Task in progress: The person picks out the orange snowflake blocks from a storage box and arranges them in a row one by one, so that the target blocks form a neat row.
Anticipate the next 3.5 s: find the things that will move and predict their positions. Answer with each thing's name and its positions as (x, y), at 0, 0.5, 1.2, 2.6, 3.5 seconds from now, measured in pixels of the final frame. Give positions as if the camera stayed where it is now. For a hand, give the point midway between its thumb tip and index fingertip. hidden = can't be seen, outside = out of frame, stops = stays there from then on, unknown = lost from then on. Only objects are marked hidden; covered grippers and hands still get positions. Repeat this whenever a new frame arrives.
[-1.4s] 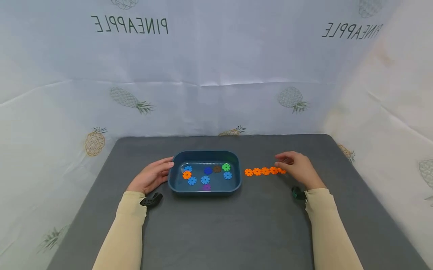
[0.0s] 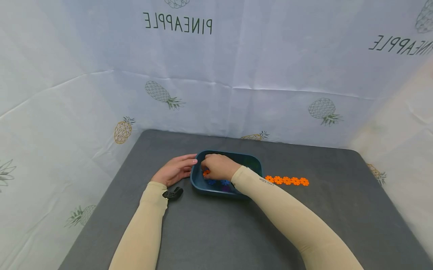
orange snowflake block: (206, 173) (206, 172) (214, 166) (300, 171) (315, 180)
right hand: (202, 177) (203, 177) (209, 171) (302, 172) (316, 180)

